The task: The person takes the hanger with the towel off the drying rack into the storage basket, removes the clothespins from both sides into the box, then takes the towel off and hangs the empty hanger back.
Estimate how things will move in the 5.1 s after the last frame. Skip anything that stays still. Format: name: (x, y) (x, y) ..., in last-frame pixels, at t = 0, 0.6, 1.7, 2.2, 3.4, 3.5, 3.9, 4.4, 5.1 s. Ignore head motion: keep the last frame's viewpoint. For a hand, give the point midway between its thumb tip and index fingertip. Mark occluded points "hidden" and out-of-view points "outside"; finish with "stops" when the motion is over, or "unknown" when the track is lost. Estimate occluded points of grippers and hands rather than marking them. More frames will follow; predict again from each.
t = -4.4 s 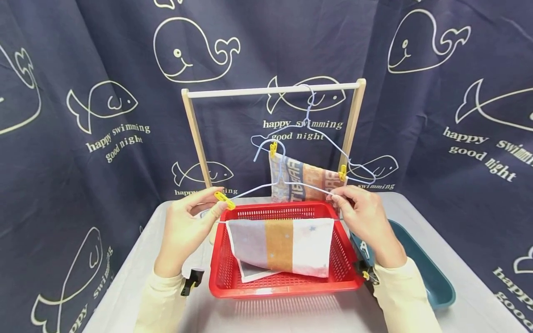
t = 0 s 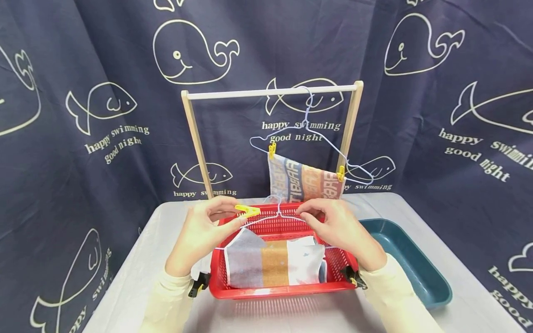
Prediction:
yellow clothespin: (247, 211) (259, 216) (265, 221) (266, 221) (323, 208) (332, 209) (363, 213) (371, 228) (374, 248)
left hand: (248, 214) (259, 220) (264, 224) (266, 224) (252, 211) (251, 210) (247, 207) (234, 200) (231, 200)
right hand: (303, 216) (287, 220) (275, 226) (277, 226) (336, 214) (344, 215) (376, 217) (386, 233) (389, 249)

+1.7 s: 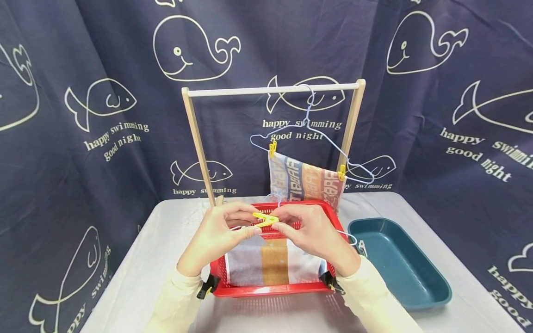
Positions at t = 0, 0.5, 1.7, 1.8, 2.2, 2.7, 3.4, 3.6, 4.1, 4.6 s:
yellow clothespin: (266, 220) (267, 220) (324, 207) (333, 208) (364, 212) (372, 228) (375, 248) (374, 251) (377, 259) (376, 269)
left hand: (265, 223) (266, 223) (253, 210) (251, 209) (248, 206) (235, 199) (231, 199) (238, 203) (247, 204) (254, 208)
right hand: (275, 225) (278, 225) (337, 213) (345, 214) (377, 217) (386, 232) (390, 248) (389, 251) (391, 257) (388, 248)

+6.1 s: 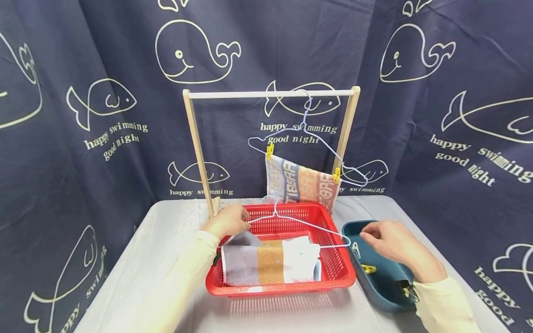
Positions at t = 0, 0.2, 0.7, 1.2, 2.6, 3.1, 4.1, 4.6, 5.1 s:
light blue wire hanger: (276, 216) (275, 215) (275, 213) (277, 208) (286, 191) (281, 174) (276, 159) (273, 159) (262, 165)
grey, orange and white striped towel: (270, 262) (270, 261) (270, 262) (272, 262) (276, 252) (276, 240) (271, 233) (271, 233) (265, 236)
left hand: (253, 227) (252, 229) (252, 227) (253, 222) (259, 204) (253, 191) (245, 175) (242, 177) (233, 184)
right hand: (367, 238) (365, 238) (356, 234) (344, 229) (330, 233) (332, 224) (320, 211) (314, 207) (307, 211)

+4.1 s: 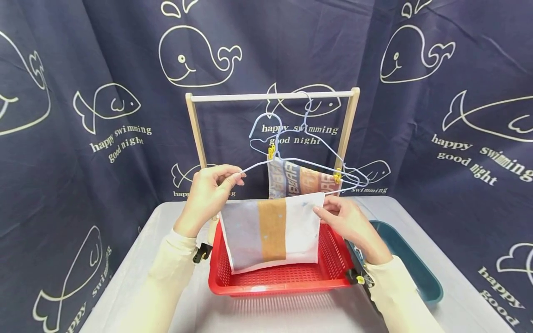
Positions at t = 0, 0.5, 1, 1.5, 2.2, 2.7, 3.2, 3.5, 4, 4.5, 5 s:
light blue wire hanger: (277, 160) (273, 160) (263, 166) (260, 172) (258, 170) (255, 169) stops
left hand: (246, 176) (243, 177) (235, 185) (233, 190) (230, 189) (229, 187) stops
right hand: (321, 211) (315, 207) (308, 211) (308, 213) (309, 218) (308, 218) (307, 218) (307, 220) (308, 222) (310, 225) (313, 234)

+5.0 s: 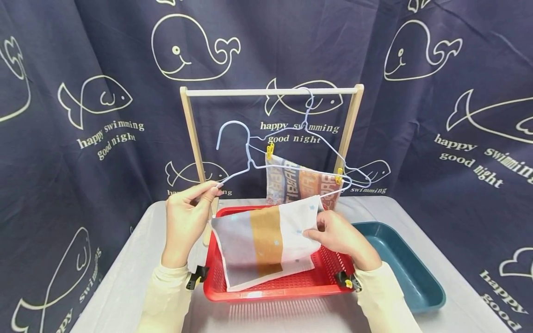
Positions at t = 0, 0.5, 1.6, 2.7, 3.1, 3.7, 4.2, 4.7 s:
right hand: (314, 237) (314, 237) (311, 213) (309, 222) (310, 230) (307, 233) (311, 240) (314, 242)

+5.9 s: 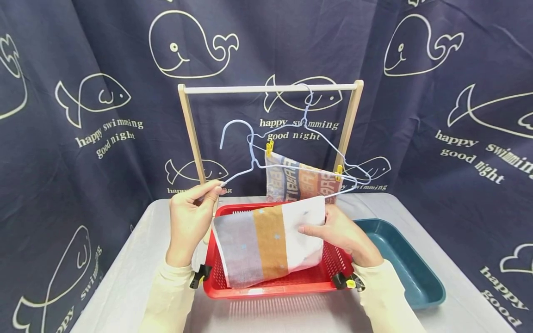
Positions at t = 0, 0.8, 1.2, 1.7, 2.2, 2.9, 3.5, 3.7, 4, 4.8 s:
grey, orange and white striped towel: (271, 242) (273, 245) (275, 246) (276, 243) (278, 245) (282, 266) stops
right hand: (305, 227) (310, 232) (310, 233) (310, 233) (313, 242) (319, 239) (330, 215) (336, 207) (344, 200) (344, 190)

